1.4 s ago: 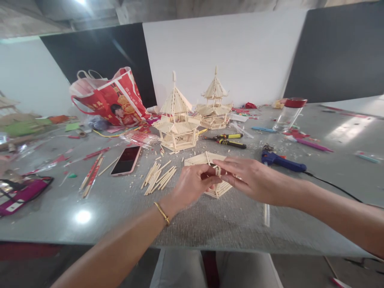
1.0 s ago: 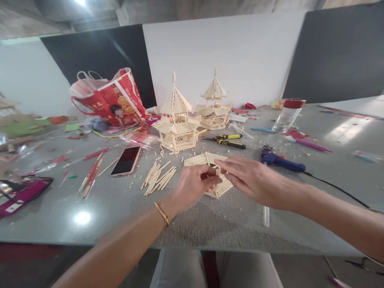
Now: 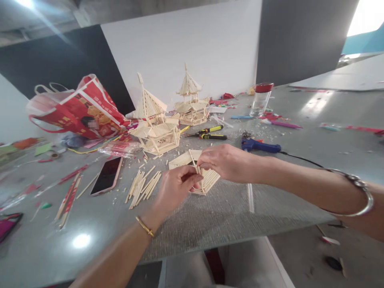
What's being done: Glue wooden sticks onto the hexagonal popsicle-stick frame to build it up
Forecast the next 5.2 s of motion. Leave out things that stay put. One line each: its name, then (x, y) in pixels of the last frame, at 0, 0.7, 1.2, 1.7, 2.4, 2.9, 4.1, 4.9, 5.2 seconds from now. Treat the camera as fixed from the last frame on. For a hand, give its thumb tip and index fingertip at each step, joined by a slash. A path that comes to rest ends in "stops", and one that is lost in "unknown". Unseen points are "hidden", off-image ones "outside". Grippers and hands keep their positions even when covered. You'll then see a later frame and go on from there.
right hand: (203, 166)/(203, 173) (206, 164)/(206, 172) (206, 163)/(203, 172) (205, 164)/(199, 171) (205, 163)/(200, 168) (204, 163)/(198, 167) (208, 172)/(191, 167) (208, 172)/(195, 162) (209, 174)/(193, 164)

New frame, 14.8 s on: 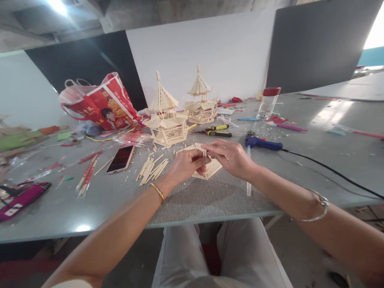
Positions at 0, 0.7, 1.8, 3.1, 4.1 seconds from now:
right hand: (210, 152)/(199, 149) (210, 151)/(200, 145) (213, 157)/(204, 155) (210, 157)/(199, 151) (206, 152)/(198, 150)

